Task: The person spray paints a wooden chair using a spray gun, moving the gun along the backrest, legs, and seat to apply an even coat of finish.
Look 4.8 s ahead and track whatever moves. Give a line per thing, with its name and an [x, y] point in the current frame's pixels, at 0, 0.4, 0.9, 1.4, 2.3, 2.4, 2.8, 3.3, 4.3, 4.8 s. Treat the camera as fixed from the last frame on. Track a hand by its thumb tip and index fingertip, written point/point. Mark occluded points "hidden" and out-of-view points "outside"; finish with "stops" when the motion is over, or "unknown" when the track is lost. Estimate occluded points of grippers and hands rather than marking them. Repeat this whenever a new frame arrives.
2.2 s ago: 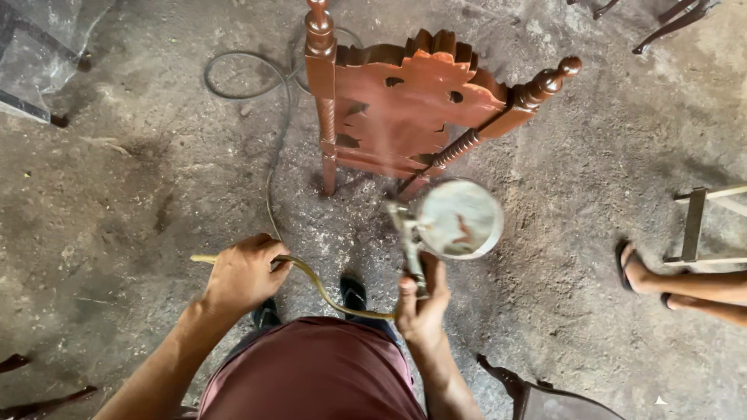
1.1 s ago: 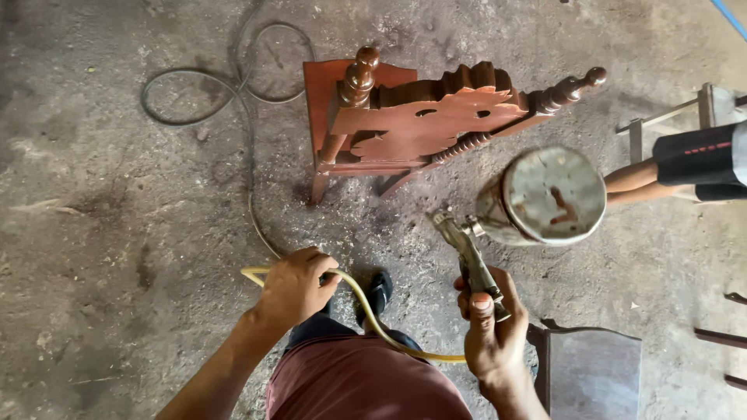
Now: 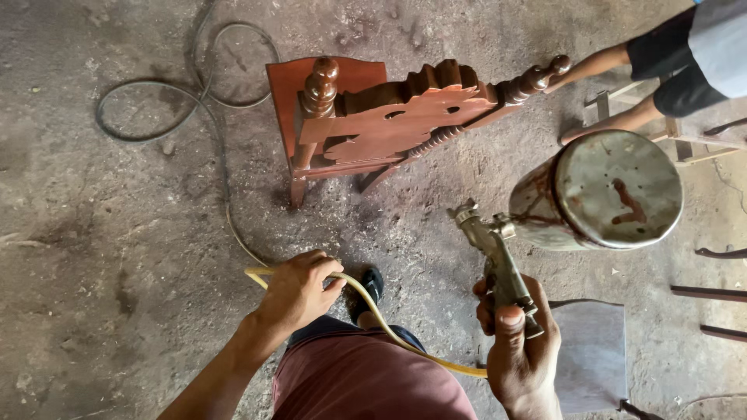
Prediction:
metal spray gun with paint cup: [566, 208] [573, 201] [582, 218] [434, 224] [424, 233] [428, 235] [393, 234] [408, 232] [435, 222] [425, 225]
long yellow air hose: [357, 287] [359, 285] [360, 287] [354, 303] [346, 318] [345, 315] [339, 322] [334, 320] [345, 319] [348, 312]
left hand: [343, 279]/[337, 269] [345, 277]/[338, 268] [344, 279]/[337, 271] [340, 292]/[333, 289] [339, 325]/[334, 322] [334, 321]/[328, 317] [330, 326]/[324, 321] [327, 325]/[321, 324] [336, 323]/[331, 323] [339, 316]/[333, 313]
right hand: [512, 308]/[494, 270] [520, 306]/[500, 267] [523, 307]/[505, 270] [422, 274]/[421, 258] [418, 271]/[411, 255] [417, 270]/[409, 255] [387, 267]/[382, 251] [394, 265]/[386, 252] [414, 257]/[406, 250] [410, 257]/[401, 253]

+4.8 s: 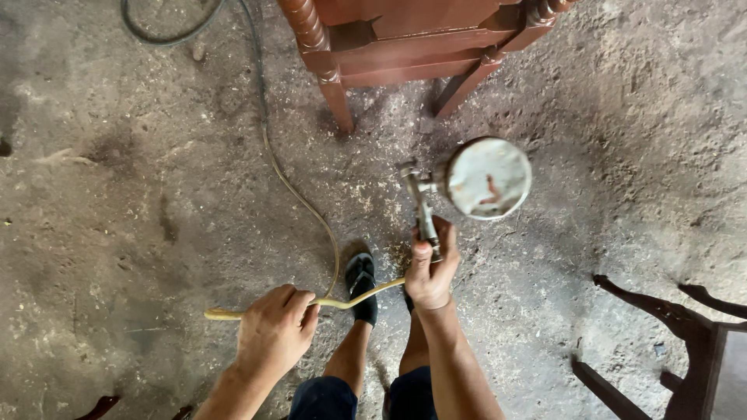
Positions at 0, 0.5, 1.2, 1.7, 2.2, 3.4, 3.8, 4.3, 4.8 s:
metal spray gun with paint cup: [469, 187] [464, 185] [569, 180] [561, 176] [525, 186] [496, 195] [542, 159] [447, 185] [477, 157]
long yellow air hose: [330, 302] [335, 301] [351, 294] [363, 296] [359, 291] [358, 298] [363, 295] [351, 302] [345, 308]
left hand: [317, 305]/[307, 302] [325, 304]/[316, 299] [342, 297]/[334, 293] [351, 299]/[342, 293] [345, 290]/[337, 289] [348, 299]/[338, 299] [352, 302]/[342, 300] [340, 306]/[332, 301] [334, 310]/[324, 309]
right hand: [426, 244]/[422, 227] [425, 248]/[420, 230] [502, 233]/[489, 219] [499, 241]/[485, 226] [481, 257]/[469, 231] [461, 246]/[459, 230] [485, 215]/[483, 208] [428, 239]/[431, 212] [439, 213]/[435, 211]

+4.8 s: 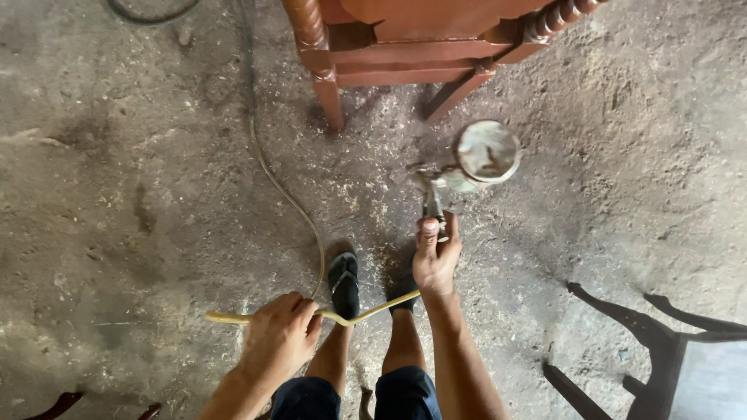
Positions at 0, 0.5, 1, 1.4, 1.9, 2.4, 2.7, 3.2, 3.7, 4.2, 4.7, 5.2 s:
metal spray gun with paint cup: [470, 168] [433, 132] [474, 162] [592, 248] [589, 192] [633, 373] [521, 258] [644, 397] [568, 278] outside outside outside
long yellow air hose: [331, 315] [330, 317] [325, 324] [337, 356] [380, 364] [394, 375] [391, 376] [404, 395] [402, 385] [398, 389] [377, 395] [316, 390]
left hand: [320, 317]/[311, 316] [317, 322]/[309, 320] [313, 327]/[304, 326] [320, 361]/[308, 350] [359, 360]/[349, 352] [366, 367]/[353, 352] [375, 372]/[358, 360] [377, 386]/[354, 381] [381, 376]/[365, 375] [367, 377]/[350, 362] [345, 381]/[331, 368] [293, 375]/[281, 357]
right hand: [431, 222]/[425, 219] [410, 196]/[405, 198] [435, 220]/[431, 216] [519, 302]/[516, 278] [533, 256]/[531, 245] outside/[571, 366] [511, 357]/[512, 301] outside/[600, 378] [544, 375]/[532, 311] outside/[593, 403] outside/[612, 411] outside

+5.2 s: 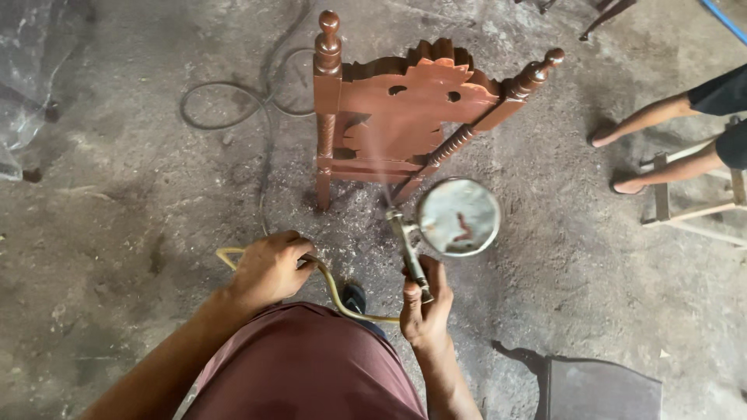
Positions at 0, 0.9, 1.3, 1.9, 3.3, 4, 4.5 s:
metal spray gun with paint cup: [445, 226] [491, 210] [535, 211] [523, 188] [461, 166] [521, 184] [536, 169]
long yellow air hose: [328, 276] [336, 270] [345, 269] [339, 258] [333, 229] [337, 228] [338, 227]
left hand: [318, 264]/[313, 254] [322, 256]/[317, 246] [329, 256]/[321, 245] [323, 248]/[319, 240] [321, 218]/[318, 209] [327, 217]/[323, 207] [330, 217]/[325, 207]
right hand: [414, 286]/[414, 263] [447, 274]/[440, 257] [476, 271]/[465, 253] [465, 258]/[459, 239] [387, 233]/[411, 216] [435, 248]/[447, 229] [458, 239]/[458, 226]

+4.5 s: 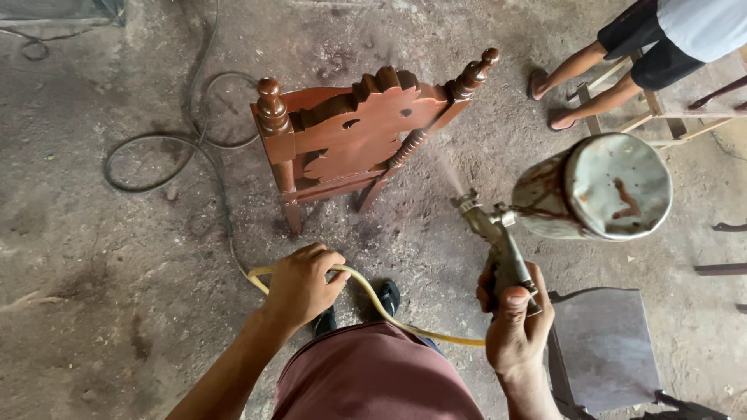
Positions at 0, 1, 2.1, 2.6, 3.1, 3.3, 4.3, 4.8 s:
metal spray gun with paint cup: [566, 203] [607, 110] [594, 191] [561, 191] [578, 191] [573, 203] [543, 223] [505, 225]
long yellow air hose: [361, 280] [383, 291] [421, 286] [436, 288] [442, 286] [444, 287] [437, 289] [427, 289]
left hand: [348, 273]/[340, 265] [364, 285]/[357, 273] [401, 278]/[398, 270] [418, 285]/[414, 280] [425, 283]/[418, 275] [428, 284]/[420, 275] [424, 285]/[414, 280] [415, 288]/[406, 282]
right hand: [519, 298]/[493, 263] [629, 201]/[549, 203] [567, 263]/[525, 249] [569, 268]/[524, 244] [569, 259]/[531, 240] [563, 266]/[530, 241] [535, 279]/[512, 253] [503, 272]/[491, 252]

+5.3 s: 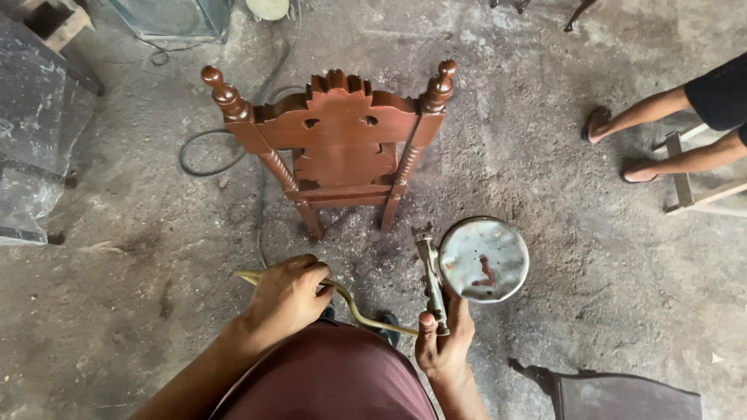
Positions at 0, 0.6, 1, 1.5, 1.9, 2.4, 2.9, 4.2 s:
metal spray gun with paint cup: [469, 265] [445, 260] [529, 152] [559, 23] [547, 54] [548, 129] [535, 130] [443, 219]
long yellow air hose: [345, 295] [346, 297] [374, 304] [435, 284] [494, 274] [495, 268] [497, 264] [317, 372]
left hand: [333, 287]/[325, 280] [332, 290]/[326, 282] [351, 297]/[345, 288] [415, 291]/[404, 284] [476, 291]/[464, 286] [478, 273]/[467, 271] [478, 266]/[471, 269] [275, 393]/[279, 371]
right hand: [426, 315]/[444, 276] [416, 313]/[428, 275] [504, 261]/[487, 244] [579, 122]/[561, 152] [590, 138]/[576, 151] [576, 187]/[557, 194] [556, 170]/[541, 190] [444, 276]/[442, 283]

